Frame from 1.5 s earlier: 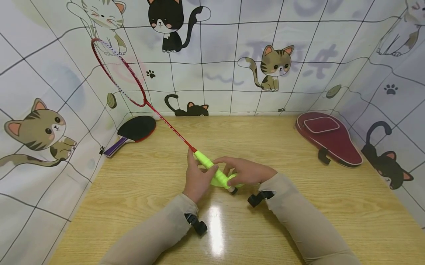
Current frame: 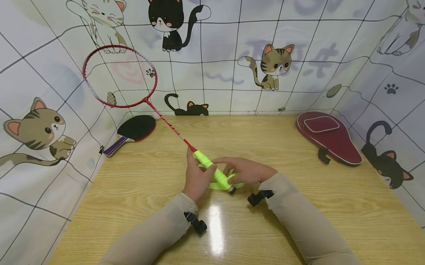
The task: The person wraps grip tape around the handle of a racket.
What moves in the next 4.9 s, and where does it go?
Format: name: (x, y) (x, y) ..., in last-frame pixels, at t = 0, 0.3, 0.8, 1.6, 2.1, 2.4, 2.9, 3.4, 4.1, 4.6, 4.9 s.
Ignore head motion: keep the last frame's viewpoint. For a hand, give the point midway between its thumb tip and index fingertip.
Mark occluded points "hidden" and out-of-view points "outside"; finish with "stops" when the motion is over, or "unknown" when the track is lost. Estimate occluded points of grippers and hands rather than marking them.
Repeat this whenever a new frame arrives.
red badminton racket: (161, 116) (160, 117) (162, 118) (161, 117) (159, 113) (158, 114) (157, 115) (159, 108) stops

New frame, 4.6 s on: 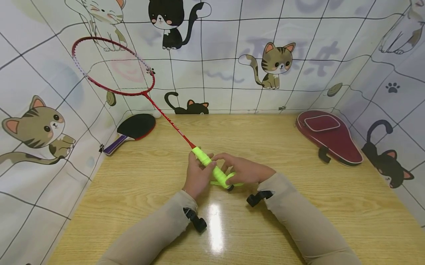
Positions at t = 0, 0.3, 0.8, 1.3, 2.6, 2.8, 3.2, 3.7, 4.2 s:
red badminton racket: (158, 109) (159, 109) (162, 106) (162, 106) (160, 105) (159, 105) (156, 102) (157, 102) (163, 100)
left hand: (210, 153) (208, 152) (211, 156) (212, 156) (215, 160) stops

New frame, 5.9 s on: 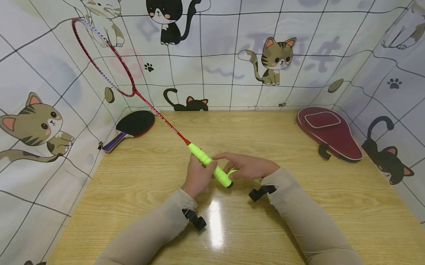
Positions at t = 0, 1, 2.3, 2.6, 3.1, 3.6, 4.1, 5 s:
red badminton racket: (152, 107) (143, 109) (148, 106) (147, 106) (151, 108) (160, 113) (158, 118) (155, 119)

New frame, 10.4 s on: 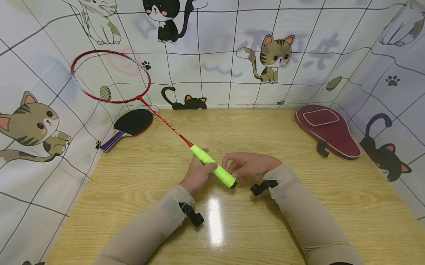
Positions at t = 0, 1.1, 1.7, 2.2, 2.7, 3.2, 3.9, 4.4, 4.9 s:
red badminton racket: (156, 113) (156, 116) (162, 117) (176, 121) (184, 127) (202, 132) (211, 138) (214, 140) (217, 142)
neon yellow grip tape: (213, 166) (214, 162) (222, 164) (235, 162) (249, 162) (271, 155) (277, 143) (281, 142) (281, 141)
left hand: (215, 157) (219, 157) (224, 157) (198, 134) (161, 119) (125, 120) (121, 138) (128, 141) (136, 146)
right hand: (232, 173) (222, 173) (230, 171) (244, 170) (260, 168) (282, 158) (297, 141) (300, 140) (304, 137)

